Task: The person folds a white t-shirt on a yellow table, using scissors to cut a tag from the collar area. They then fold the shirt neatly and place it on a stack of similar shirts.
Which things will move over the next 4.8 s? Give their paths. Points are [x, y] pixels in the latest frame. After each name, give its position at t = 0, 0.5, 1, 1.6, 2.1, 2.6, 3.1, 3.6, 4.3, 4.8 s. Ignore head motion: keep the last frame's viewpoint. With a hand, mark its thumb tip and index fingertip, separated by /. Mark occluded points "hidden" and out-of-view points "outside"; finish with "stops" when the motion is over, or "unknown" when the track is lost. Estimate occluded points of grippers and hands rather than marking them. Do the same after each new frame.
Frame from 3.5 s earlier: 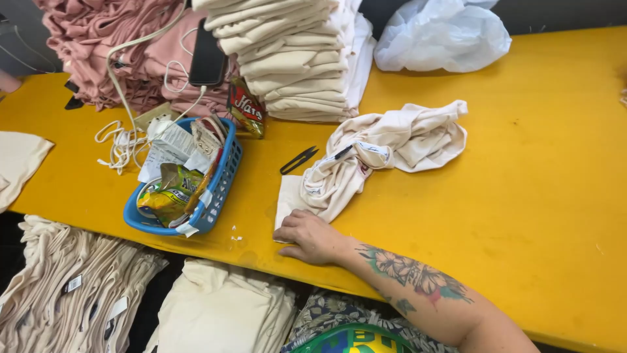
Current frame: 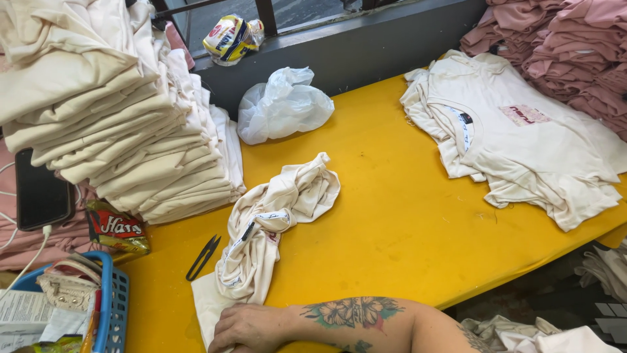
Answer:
cream FUBU t-shirt: [269, 221] [269, 221] [264, 233] [262, 239] [271, 295] [329, 246] [340, 222] [311, 147] [317, 211] [319, 211]
red-handled scissors: hidden hidden outside [150, 308] stops
right hand: outside outside [255, 255]/[252, 249] [273, 246]/[283, 243] [403, 200]/[409, 191] unknown

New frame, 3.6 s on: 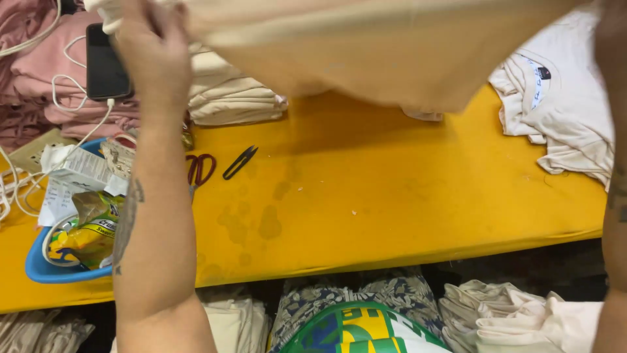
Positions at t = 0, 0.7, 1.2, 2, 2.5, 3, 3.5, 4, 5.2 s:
cream FUBU t-shirt: [372, 49] [359, 126] [361, 125] [368, 130] [365, 131] [363, 120] [358, 120] [357, 121] [363, 123]
red-handled scissors: [199, 172] [199, 172] [199, 172] [199, 172] [199, 172] [199, 172] [196, 170] [209, 173] [249, 182]
left hand: [176, 16]/[177, 12] [256, 174]/[255, 170] [238, 177]/[246, 176] [393, 241]/[393, 246] [260, 188]/[253, 182] [242, 186]/[236, 183] [211, 184]/[206, 176] [208, 177]/[198, 165] [263, 191]/[256, 181]
right hand: [590, 13]/[576, 10] [458, 190]/[463, 179] [466, 189]/[476, 174] [503, 171]/[488, 172] [470, 176]/[473, 174] [476, 138]/[479, 130] [433, 146]/[456, 140] [422, 153]/[437, 143] [422, 144]/[429, 138]

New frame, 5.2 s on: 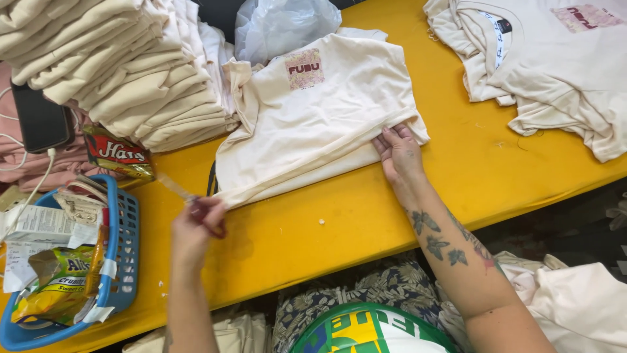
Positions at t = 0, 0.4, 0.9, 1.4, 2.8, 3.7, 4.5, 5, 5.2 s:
cream FUBU t-shirt: [318, 118] [311, 118] [314, 114] [312, 116] [314, 118] [319, 130] [321, 144] [321, 140] [263, 65]
red-handled scissors: [199, 208] [335, 145] [347, 140] [347, 140] [267, 134] [167, 199] stops
left hand: [227, 209]/[219, 200] [324, 160]/[323, 146] [336, 156]/[333, 144] [334, 156]/[333, 146] [269, 150]/[261, 145] [223, 231]/[222, 221] [209, 247]/[204, 245] [171, 214]/[176, 213] [23, 122]/[4, 113]
right hand: [384, 127]/[390, 119] [383, 126]/[389, 118] [382, 127]/[390, 117] [379, 127]/[389, 117] [388, 121]/[391, 116] [461, 176]/[463, 170] [470, 195]/[462, 196] [486, 146]/[483, 149] [513, 59]/[510, 62]

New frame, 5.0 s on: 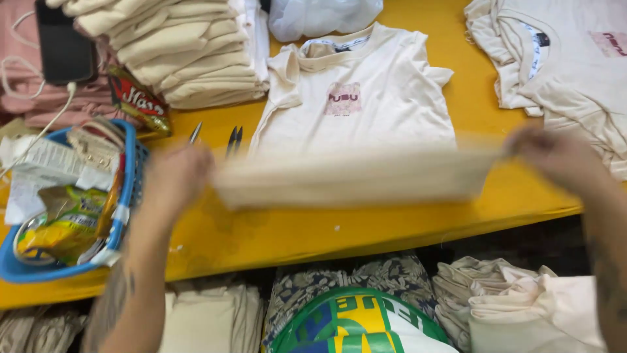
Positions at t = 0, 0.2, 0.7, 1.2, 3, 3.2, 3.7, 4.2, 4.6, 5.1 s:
cream FUBU t-shirt: [353, 123] [317, 34] [341, 157] [333, 149] [295, 215] [295, 209] [311, 172] [358, 203] [373, 199] [376, 195]
left hand: [198, 169]/[203, 170] [84, 41]/[71, 25] [228, 225]/[227, 207] [375, 228]/[387, 207] outside [249, 295]/[256, 279] [272, 155]/[271, 144] [240, 150]/[245, 146] [235, 161]/[234, 156] [232, 162]/[231, 158]
right hand: [517, 149]/[512, 152] [560, 68]/[558, 70] [470, 226]/[476, 211] [408, 184]/[386, 182] [267, 157]/[257, 147] [281, 146]/[277, 133] [308, 132]/[311, 117] [313, 138]/[306, 119] [320, 143]/[317, 131] [318, 144]/[317, 144]

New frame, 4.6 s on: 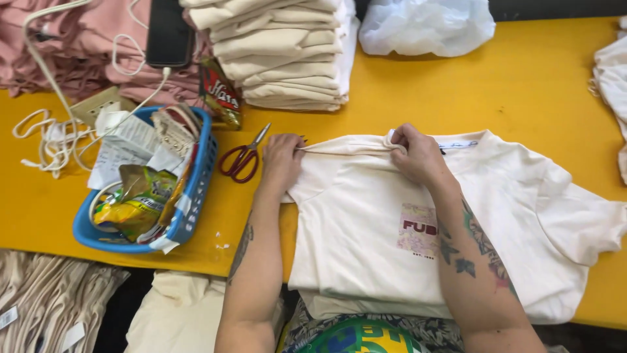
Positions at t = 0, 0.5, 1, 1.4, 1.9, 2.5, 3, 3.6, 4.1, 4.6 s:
cream FUBU t-shirt: [436, 226] [442, 224] [442, 224] [442, 225] [445, 223] [448, 218] [450, 220] [453, 217] [453, 220] [446, 219]
left hand: [302, 154]/[302, 150] [299, 155]/[299, 151] [296, 153]/[299, 151] [295, 152]/[298, 148] [295, 129]/[301, 111] [316, 190]/[313, 187] [299, 177]/[295, 166] [305, 183]/[303, 172] [334, 193]/[324, 178] [298, 189]/[291, 183]
right hand: [394, 155]/[394, 143] [394, 157]/[392, 157] [404, 154]/[411, 145] [406, 153]/[414, 143] [389, 135]/[402, 118] [365, 143]/[366, 140] [364, 145]/[363, 144] [375, 134]/[372, 132] [407, 114]/[386, 116] [393, 132]/[384, 125]

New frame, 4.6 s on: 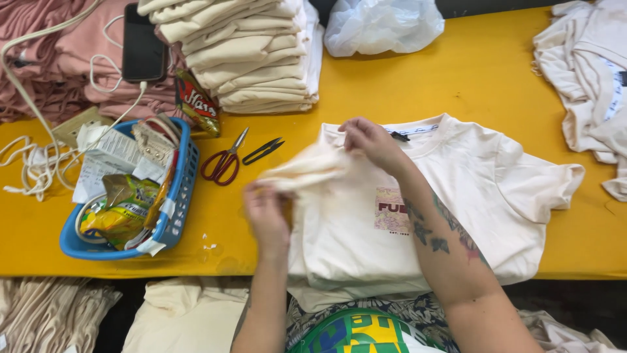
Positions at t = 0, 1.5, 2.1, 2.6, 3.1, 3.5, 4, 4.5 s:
cream FUBU t-shirt: [416, 206] [384, 213] [384, 213] [377, 212] [405, 220] [403, 222] [401, 222] [394, 226]
left hand: [275, 190]/[268, 185] [421, 191]/[419, 184] [406, 210]/[410, 192] [382, 217]/[396, 192] [381, 141]/[378, 140] [359, 147]/[360, 143] [352, 146]/[362, 136] [362, 145]/[370, 127]
right hand: [358, 129]/[350, 124] [516, 212]/[521, 197] [495, 227]/[523, 204] [462, 258]/[466, 256] [494, 145]/[516, 126] [461, 169]/[465, 141] [471, 170]/[475, 143] [406, 196]/[402, 196]

